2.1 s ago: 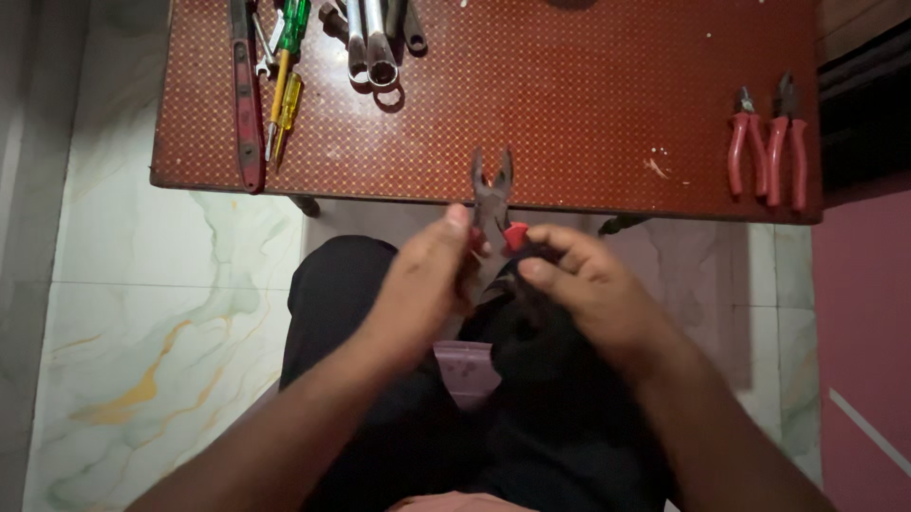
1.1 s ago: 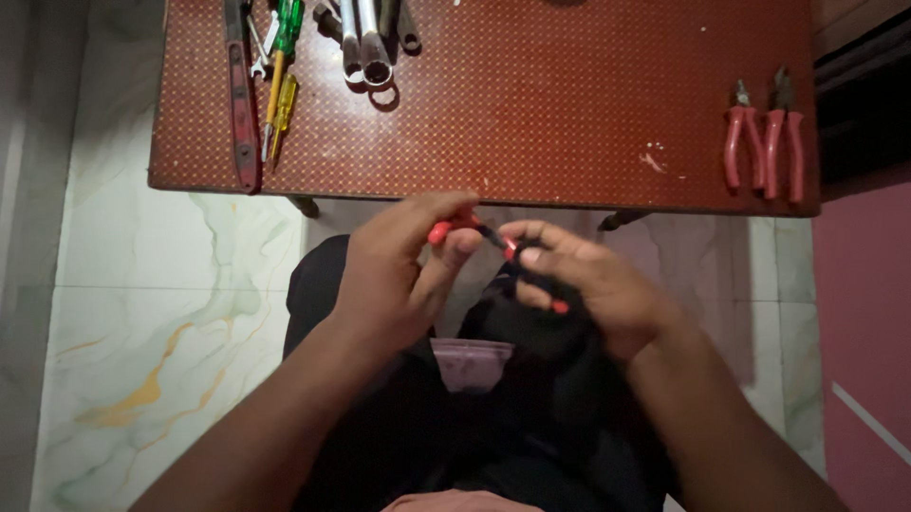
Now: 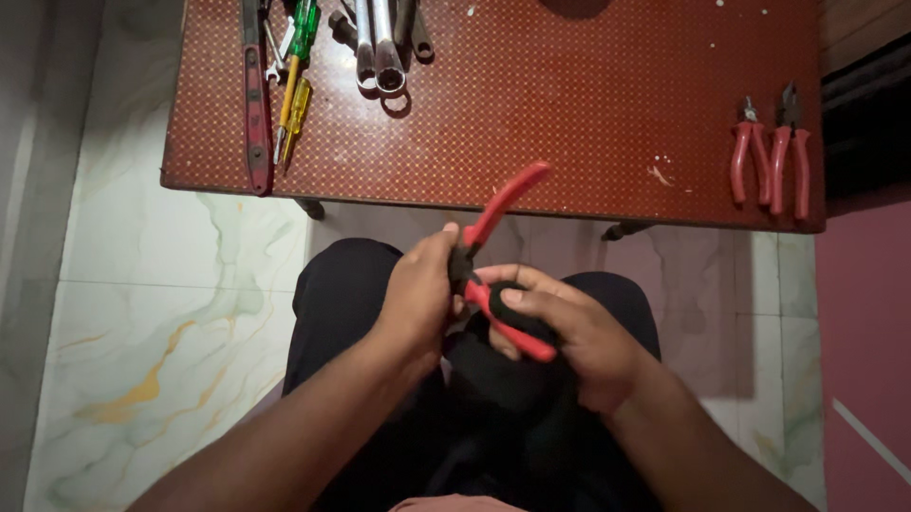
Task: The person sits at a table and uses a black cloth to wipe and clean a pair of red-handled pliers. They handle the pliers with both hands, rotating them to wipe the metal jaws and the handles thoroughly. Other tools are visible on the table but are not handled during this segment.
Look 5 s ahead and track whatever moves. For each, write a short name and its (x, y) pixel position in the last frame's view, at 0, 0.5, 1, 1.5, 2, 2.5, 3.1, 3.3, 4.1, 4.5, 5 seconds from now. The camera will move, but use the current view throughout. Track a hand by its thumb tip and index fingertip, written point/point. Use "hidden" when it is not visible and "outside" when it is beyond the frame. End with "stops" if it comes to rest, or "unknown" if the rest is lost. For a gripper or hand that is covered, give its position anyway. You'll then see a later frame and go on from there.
red-handled combination pliers: (473, 270) (477, 286) (478, 294) (485, 292) (482, 288) (481, 286) (469, 265) (487, 276) stops
black cloth: (515, 363) (525, 307) (521, 338) (522, 334) (520, 339) (518, 326) (521, 316) (518, 308) (527, 330) (526, 332) (527, 340)
left hand: (448, 231)/(465, 255) (464, 271)/(484, 298) (459, 264)/(489, 268) (461, 246)/(479, 267) (467, 262)/(492, 275) (469, 262)/(485, 283) (448, 239)/(466, 267) (465, 250)/(482, 282) (458, 230)/(469, 259) (458, 227)/(466, 254) (461, 224)/(464, 250)
right hand: (511, 290)/(478, 279) (533, 289)/(523, 256) (520, 322)/(484, 304) (523, 312)/(485, 291) (520, 314)/(466, 283) (527, 312)/(477, 282) (544, 296)/(503, 268) (529, 297)/(497, 267) (529, 310)/(488, 290) (513, 305)/(494, 283) (513, 317)/(489, 293)

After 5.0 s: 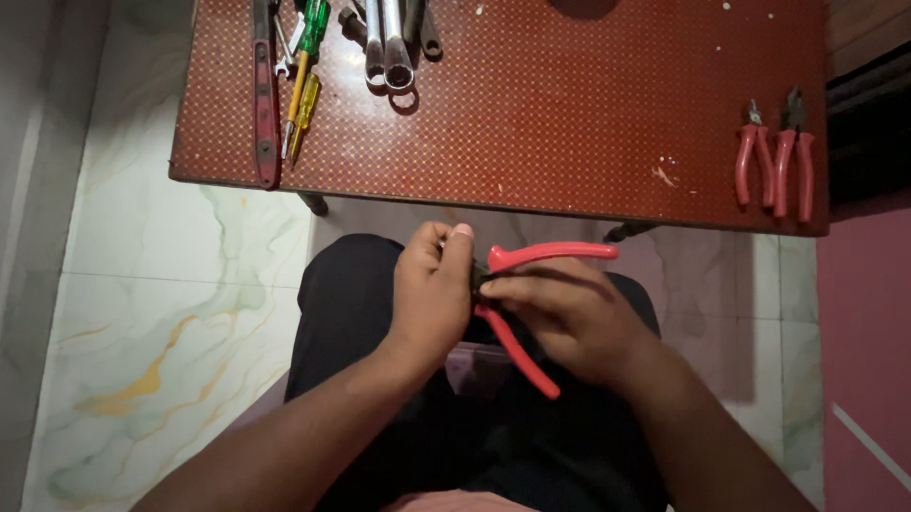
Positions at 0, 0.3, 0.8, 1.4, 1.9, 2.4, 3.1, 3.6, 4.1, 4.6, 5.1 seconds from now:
red-handled combination pliers: (491, 280) (491, 281) (501, 292) (471, 278) (454, 259) (471, 295) (428, 277) (462, 327) (439, 293) (473, 326) (443, 292)
black cloth: (530, 338) (543, 314) (550, 350) (524, 345) (549, 303) (513, 323) (570, 324) (495, 317) (511, 327) (506, 333) (500, 311)
left hand: (466, 222)/(468, 249) (467, 219)/(460, 237) (497, 246)/(472, 244) (468, 222)/(455, 250) (446, 206)/(438, 227) (463, 221)/(454, 260) (391, 208)/(439, 190) (438, 249)/(505, 219) (394, 220)/(470, 177) (420, 222)/(468, 281) (379, 185)/(423, 241)
right hand: (516, 316)/(493, 291) (542, 273)/(522, 258) (516, 311)/(488, 283) (502, 303)/(489, 285) (565, 264)/(544, 263) (475, 323)/(486, 296) (556, 292)/(554, 282) (475, 320)/(470, 286) (482, 316)/(462, 296) (477, 310)/(467, 312) (480, 310)/(478, 299)

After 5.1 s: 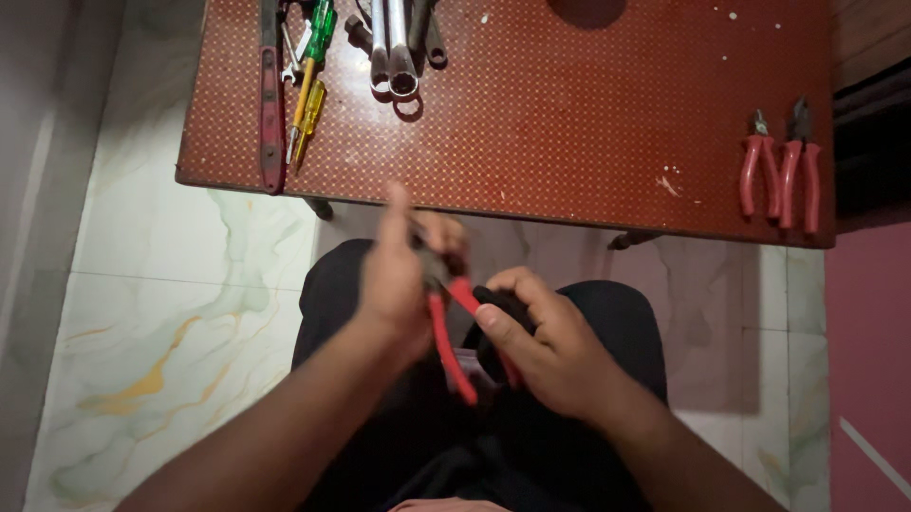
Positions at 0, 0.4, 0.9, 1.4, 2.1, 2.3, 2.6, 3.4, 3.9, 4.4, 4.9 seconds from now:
red-handled combination pliers: (447, 296) (461, 313) (472, 241) (475, 225) (511, 258) (509, 262) (494, 254) (521, 284) (523, 285) (529, 284) (493, 245)
black cloth: (504, 316) (508, 327) (518, 316) (521, 325) (547, 288) (544, 288) (542, 290) (569, 288) (575, 283) (594, 279) (598, 285)
left hand: (384, 188)/(428, 244) (413, 202)/(451, 266) (373, 205)/(480, 210) (516, 275)/(493, 231) (522, 307)/(496, 248) (513, 308)/(494, 251) (519, 311)/(501, 281) (517, 338)/(499, 291) (515, 341)/(499, 292) (532, 347)/(524, 297) (489, 271)/(512, 257)
right hand: (483, 314)/(482, 303) (474, 319)/(476, 301) (508, 283)/(489, 281) (542, 301)/(518, 258) (531, 260)/(533, 246) (530, 259)/(531, 253) (522, 262)/(522, 247) (543, 244)/(556, 229) (552, 239)/(563, 226) (580, 225)/(590, 212) (677, 213)/(658, 202)

